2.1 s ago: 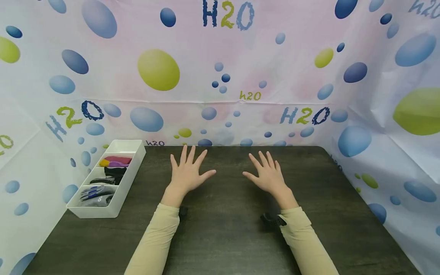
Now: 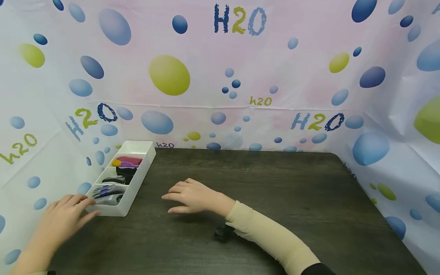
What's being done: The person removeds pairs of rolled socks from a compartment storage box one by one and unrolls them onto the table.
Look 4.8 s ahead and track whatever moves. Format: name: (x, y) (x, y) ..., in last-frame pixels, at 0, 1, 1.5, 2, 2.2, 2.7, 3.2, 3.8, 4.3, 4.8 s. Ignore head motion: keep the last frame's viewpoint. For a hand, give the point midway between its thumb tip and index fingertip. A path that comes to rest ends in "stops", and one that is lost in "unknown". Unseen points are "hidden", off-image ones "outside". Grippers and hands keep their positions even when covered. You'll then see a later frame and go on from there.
gray sock with blue logo: (108, 194) (108, 194) (108, 194) (103, 195) (102, 195) (101, 190) (100, 179) (126, 170) (157, 175) (194, 167)
gray sock with blue logo: (108, 194) (108, 194) (108, 194) (103, 195) (102, 195) (101, 190) (100, 179) (126, 170) (157, 175) (194, 167)
right hand: (165, 206) (118, 193) (108, 195) (110, 197) (110, 197) (110, 190) (112, 178) (137, 170) (165, 173) (201, 168)

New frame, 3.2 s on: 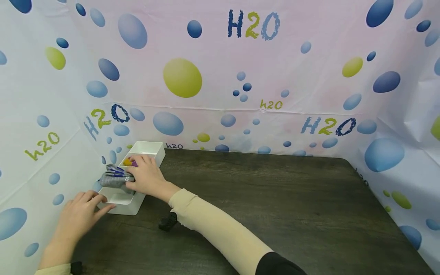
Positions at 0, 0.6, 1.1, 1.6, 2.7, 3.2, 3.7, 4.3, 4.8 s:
gray sock with blue logo: (115, 178) (140, 169) (169, 175) (204, 168) (249, 179) (250, 187) (250, 187) (255, 187) (256, 189)
gray sock with blue logo: (115, 178) (140, 169) (169, 175) (204, 168) (249, 179) (250, 187) (250, 187) (255, 187) (256, 189)
left hand: (107, 206) (109, 206) (108, 207) (110, 207) (159, 186) (205, 178) (231, 178) (250, 193) (251, 193)
right hand: (124, 177) (149, 170) (176, 174) (211, 169) (256, 182) (257, 188) (257, 187) (259, 183) (263, 184)

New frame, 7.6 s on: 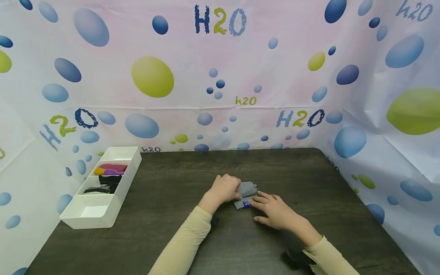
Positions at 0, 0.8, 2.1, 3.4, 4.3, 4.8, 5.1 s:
left hand: (238, 197) (244, 192) (240, 184) (244, 171) (246, 167) (241, 169) (233, 170)
right hand: (252, 211) (249, 217) (247, 219) (248, 219) (248, 219) (250, 218) (258, 213)

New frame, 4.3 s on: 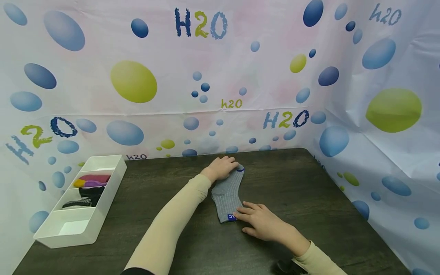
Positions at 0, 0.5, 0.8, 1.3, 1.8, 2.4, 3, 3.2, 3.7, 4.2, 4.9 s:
gray sock with blue logo: (227, 195) (227, 194) (230, 194) (239, 192) (241, 191) (246, 197) (252, 204) (251, 204) (258, 201) (266, 197) (281, 192)
gray sock with blue logo: (227, 195) (227, 195) (230, 194) (239, 194) (241, 193) (247, 199) (253, 205) (253, 205) (259, 203) (267, 198) (281, 194)
left hand: (235, 170) (230, 172) (222, 174) (217, 186) (220, 204) (235, 226) (240, 229) (239, 234) (253, 239) (267, 234) (285, 226)
right hand: (237, 223) (240, 221) (248, 216) (261, 199) (262, 188) (255, 181) (259, 191) (261, 194) (263, 188) (268, 183) (283, 179)

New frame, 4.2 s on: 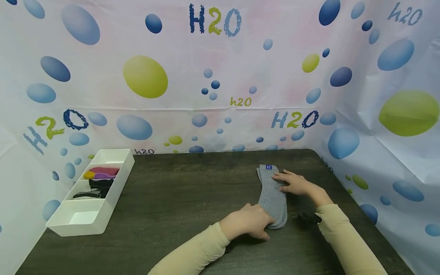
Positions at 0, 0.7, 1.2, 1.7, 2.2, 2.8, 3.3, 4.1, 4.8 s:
gray sock with blue logo: (273, 197) (288, 193) (302, 190) (308, 188) (309, 187) (309, 187) (308, 185) (312, 183) (310, 181)
gray sock with blue logo: (274, 199) (290, 194) (305, 190) (314, 189) (318, 182) stops
left hand: (273, 234) (291, 227) (308, 224) (316, 219) (300, 193) (295, 168) (293, 167) (300, 168) (300, 165)
right hand: (275, 183) (290, 180) (304, 179) (313, 176) (325, 182) (321, 200) (311, 211) (318, 207) (321, 200)

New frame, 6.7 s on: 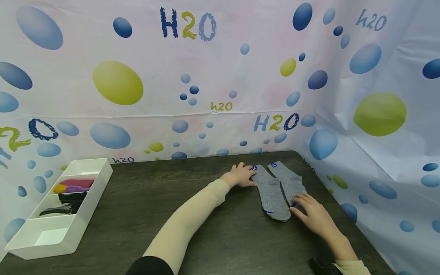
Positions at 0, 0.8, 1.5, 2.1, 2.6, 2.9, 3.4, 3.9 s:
left hand: (258, 178) (257, 177) (256, 175) (236, 176) (205, 186) (186, 194) (139, 210) (85, 221)
right hand: (291, 205) (290, 205) (288, 205) (286, 199) (260, 194) (242, 193) (215, 198) (183, 205)

